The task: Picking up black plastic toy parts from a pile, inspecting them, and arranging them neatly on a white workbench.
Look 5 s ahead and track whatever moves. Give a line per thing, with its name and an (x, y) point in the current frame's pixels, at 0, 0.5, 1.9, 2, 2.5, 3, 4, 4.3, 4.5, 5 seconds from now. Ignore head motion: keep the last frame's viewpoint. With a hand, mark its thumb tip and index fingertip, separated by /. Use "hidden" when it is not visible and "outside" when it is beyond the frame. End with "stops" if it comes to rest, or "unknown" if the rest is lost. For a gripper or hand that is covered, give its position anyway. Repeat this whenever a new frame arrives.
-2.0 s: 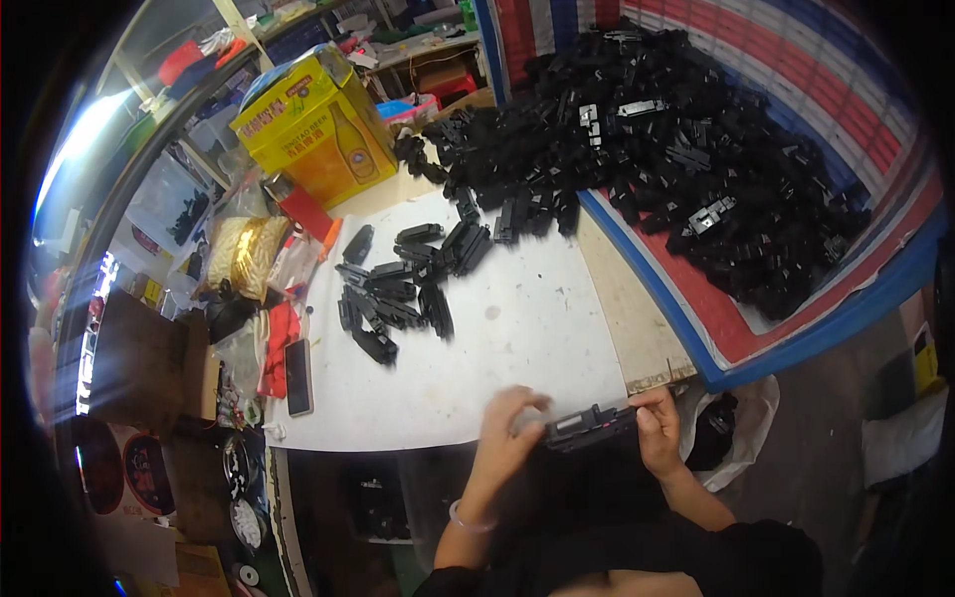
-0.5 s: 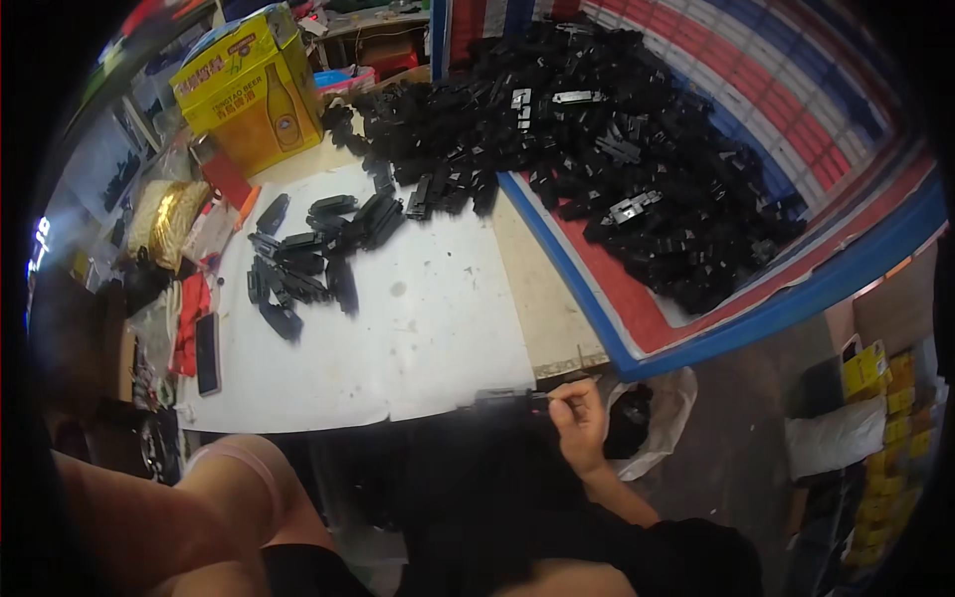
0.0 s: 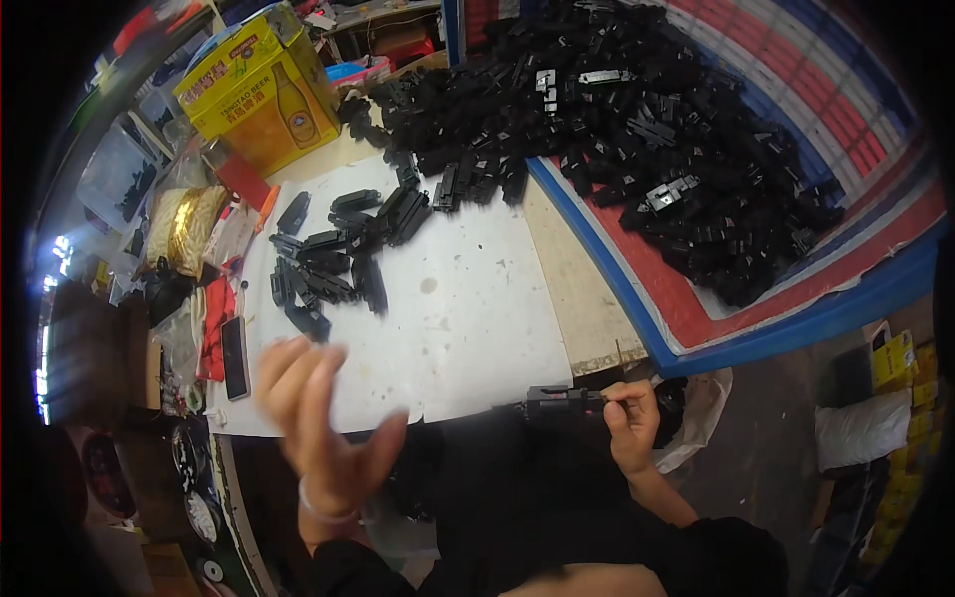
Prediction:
black plastic toy part: (561, 403) (695, 412) hidden hidden hidden hidden hidden hidden hidden hidden
black plastic toy part: (370, 284) (370, 284) (517, 410) (493, 422) hidden hidden hidden hidden hidden hidden
black plastic toy part: hidden hidden (372, 261) (372, 261) (372, 261) (450, 351) (444, 431) hidden hidden hidden
black plastic toy part: (409, 218) (409, 218) (409, 218) (409, 218) (409, 218) (409, 218) (409, 218) (409, 218) (409, 218) (463, 266)
left hand: (399, 404)/(327, 351) (345, 323)/(359, 290) (486, 426)/(488, 410) (454, 442)/(456, 419) (369, 304)/(373, 268) (449, 368)/(454, 341) (438, 442)/(424, 429) (356, 432)/(337, 403) (405, 280)/(386, 250) (463, 288)/(437, 255)
right hand: (605, 406)/(615, 396) (708, 421)/(714, 417) (557, 418)/(560, 399) (544, 424)/(545, 408) (529, 422)/(525, 423) (549, 398)/(547, 382) (548, 410)/(547, 394) (560, 391)/(550, 390) (539, 414)/(532, 410) (582, 384)/(571, 378)

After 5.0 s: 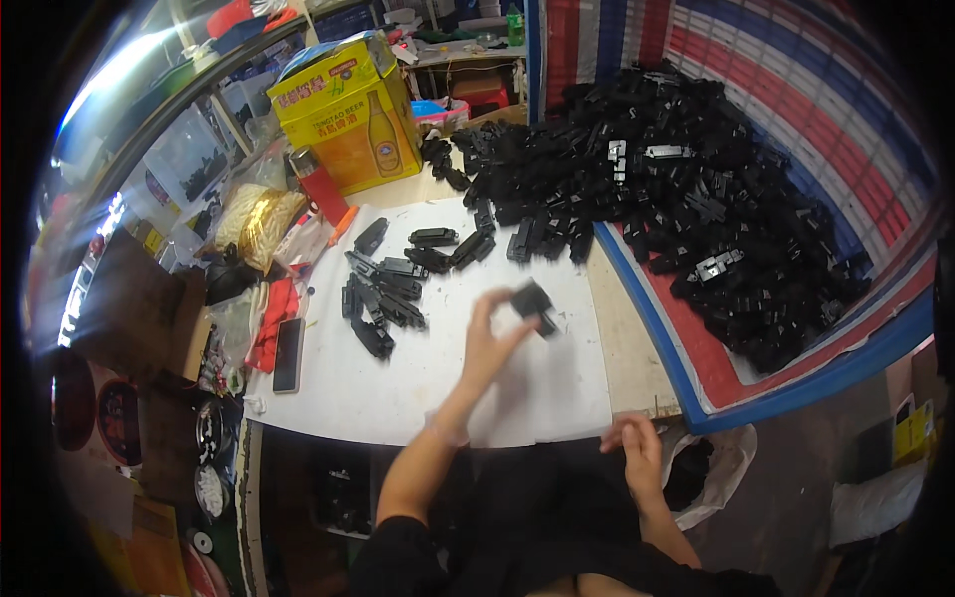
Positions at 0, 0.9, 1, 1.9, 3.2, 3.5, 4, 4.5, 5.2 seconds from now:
black plastic toy part: (534, 307) (542, 458) (478, 468) hidden hidden hidden hidden hidden hidden
black plastic toy part: (373, 337) (373, 337) (373, 337) (526, 445) hidden hidden hidden hidden hidden
black plastic toy part: (403, 310) (403, 310) (403, 310) (403, 310) (403, 310) (491, 373) (559, 431) (567, 431) (710, 467)
left hand: (528, 328)/(508, 295) (506, 472)/(491, 451) (455, 486)/(442, 464) (516, 465)/(506, 416) (388, 320)/(398, 298) (484, 397)/(488, 372) (529, 439)/(542, 429) (537, 443)/(531, 433) (375, 309)/(357, 320)
right hand: (622, 426)/(612, 421) (598, 456)/(597, 442) (604, 453)/(599, 442) (577, 437)/(564, 425) (690, 483)/(697, 467) (597, 452)/(595, 426) (590, 427)/(596, 421) (599, 438)/(605, 430) (710, 469)/(719, 457)

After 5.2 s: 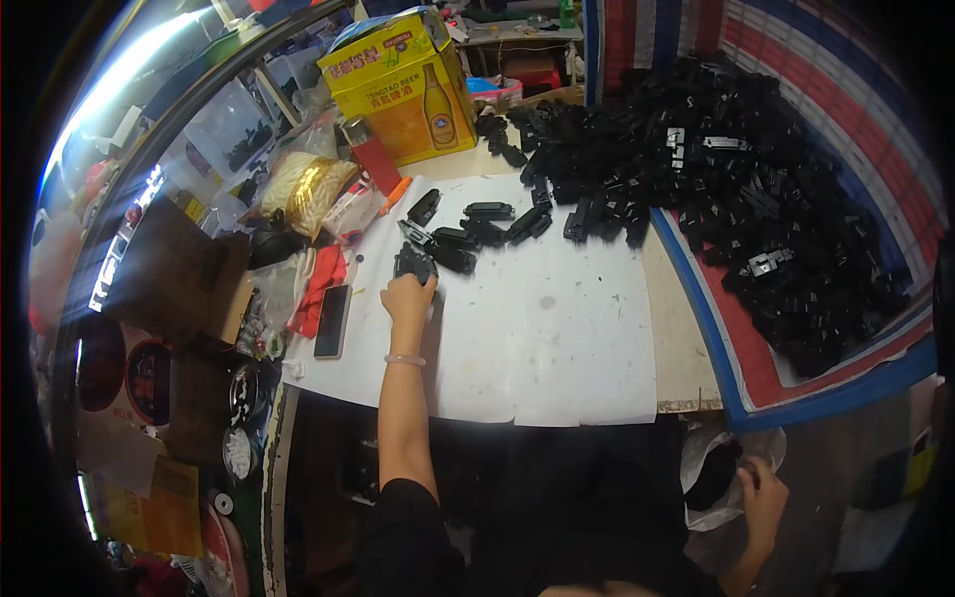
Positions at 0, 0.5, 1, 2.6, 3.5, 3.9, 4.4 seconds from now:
black plastic toy part: (418, 267) (560, 398) (607, 418) hidden hidden hidden hidden
black plastic toy part: (454, 260) (454, 260) (454, 260) (601, 406) (755, 461) hidden hidden
black plastic toy part: (528, 225) (528, 225) (528, 225) (528, 225) (528, 225) (538, 231) (619, 364)
left hand: (431, 280)/(412, 291) (568, 412)/(578, 408) (565, 418)/(559, 413) (583, 437)/(578, 385) (521, 302)/(510, 272) (536, 233)/(523, 223) (605, 379)/(613, 375)
right hand: (744, 473)/(753, 462) (589, 429)/(599, 400) (636, 430)/(639, 421) (630, 418)/(632, 394) (744, 468)/(753, 457) (700, 477)/(708, 457) (625, 399)/(637, 382)

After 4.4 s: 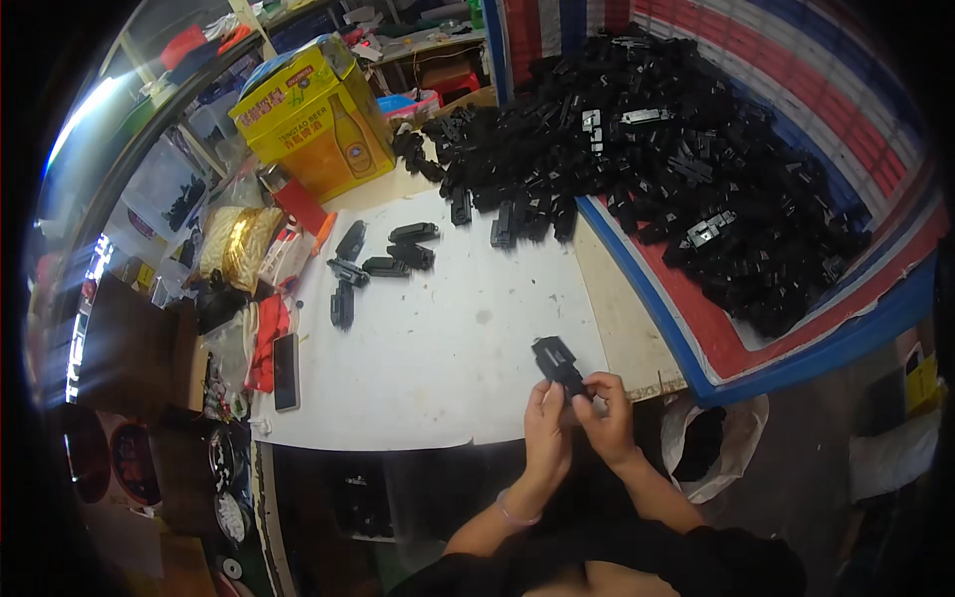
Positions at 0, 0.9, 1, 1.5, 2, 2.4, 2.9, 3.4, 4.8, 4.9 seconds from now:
black plastic toy part: (563, 369) (574, 416) (545, 430) hidden hidden hidden hidden hidden hidden hidden
black plastic toy part: (386, 267) (386, 267) (386, 267) (386, 267) (465, 308) (543, 406) (553, 420) (547, 425) hidden hidden
black plastic toy part: (412, 255) (412, 255) (412, 255) (412, 255) (412, 255) (412, 255) (412, 255) (412, 255) (550, 427) (554, 427)
left hand: (554, 383)/(563, 377) (545, 432)/(541, 421) (514, 447)/(510, 433) (391, 316)/(387, 289) (447, 323)/(443, 320) (531, 420)/(530, 421) (529, 437)/(503, 399) (519, 438)/(508, 421) (536, 446)/(539, 407) (537, 448)/(538, 405)
right hand: (578, 400)/(587, 380) (613, 416)/(610, 402) (606, 422)/(603, 408) (593, 419)/(589, 417) (596, 412)/(591, 407) (582, 403)/(587, 381) (597, 423)/(601, 409) (591, 431)/(594, 413) (594, 416)/(588, 406) (598, 420)/(594, 409)

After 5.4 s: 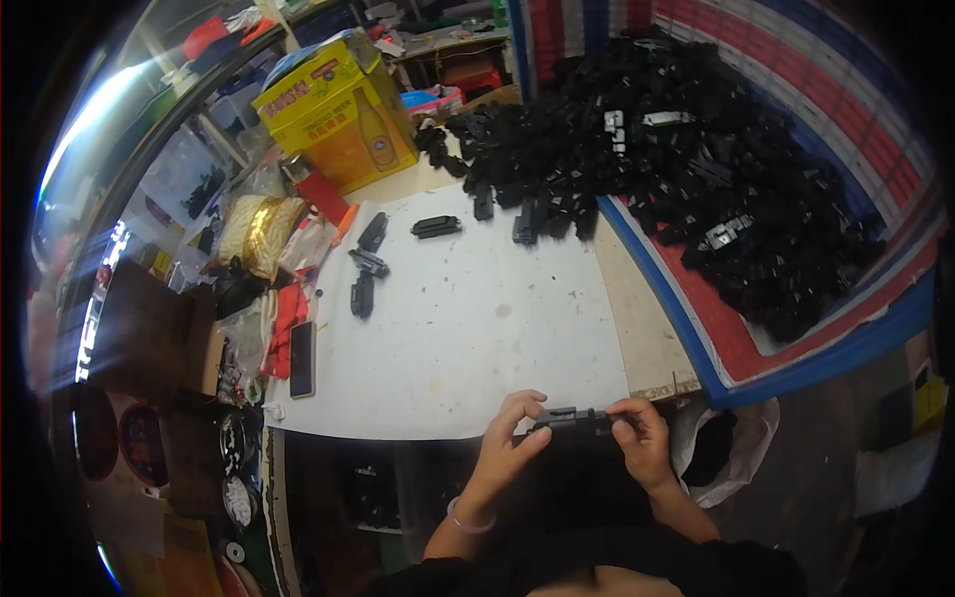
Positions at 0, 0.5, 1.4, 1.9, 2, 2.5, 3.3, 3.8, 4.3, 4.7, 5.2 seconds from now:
black plastic toy part: (361, 296) (361, 296) (564, 423) (559, 431) (605, 434) hidden hidden hidden hidden hidden hidden
left hand: (543, 435)/(535, 419) (380, 347)/(366, 335) (542, 445)/(534, 408) (523, 437)/(524, 418) (511, 423)/(511, 402) (551, 245)/(523, 210) (553, 256)/(539, 213) (554, 99)/(540, 94) (550, 142)/(534, 132) (532, 204)/(521, 182) (564, 225)/(557, 194)
right hand: (615, 425)/(610, 411) (599, 422)/(590, 417) (597, 426)/(598, 411) (605, 435)/(606, 421) (644, 446)/(648, 435) (710, 461)/(721, 449) (612, 366)/(624, 336) (620, 379)/(617, 354) (610, 376)/(614, 354) (606, 366)/(608, 351) (609, 360)/(611, 349)

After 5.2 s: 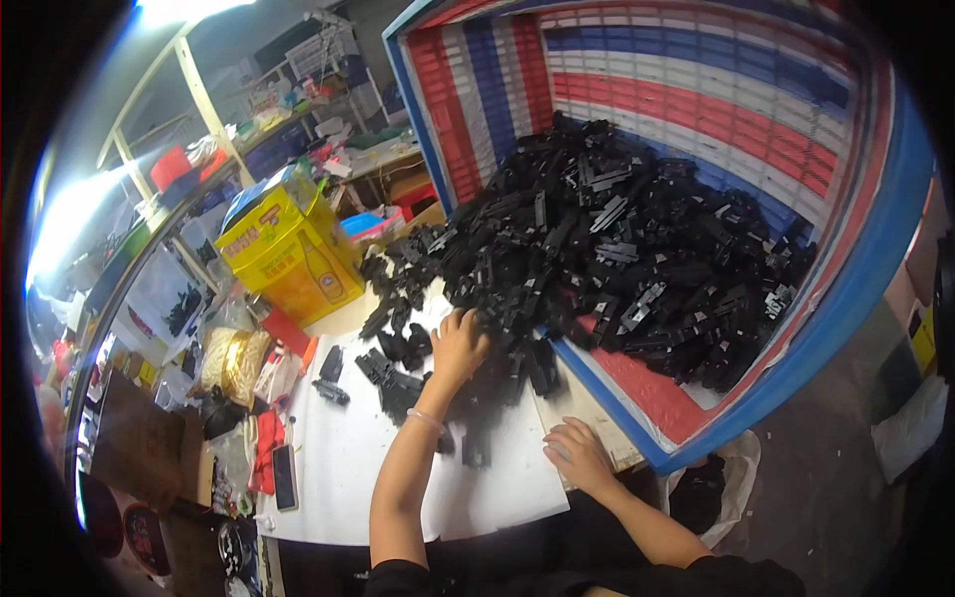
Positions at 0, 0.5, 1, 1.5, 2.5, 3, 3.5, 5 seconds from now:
black plastic toy part: hidden hidden hidden hidden (486, 463) (528, 504) (523, 533) hidden
left hand: (488, 339)/(477, 311) (579, 245)/(558, 233) (497, 322)/(490, 311) (434, 361)/(430, 347) (467, 482)/(452, 469) (515, 541)/(510, 525) (487, 538)/(486, 530) (494, 584)/(495, 558)
right hand: (548, 453)/(549, 442) (559, 464)/(554, 446) (553, 454)/(554, 443) (555, 446)/(556, 439) (473, 446)/(482, 433) (537, 507)/(549, 469) (551, 542)/(554, 512) (515, 440)/(526, 420)

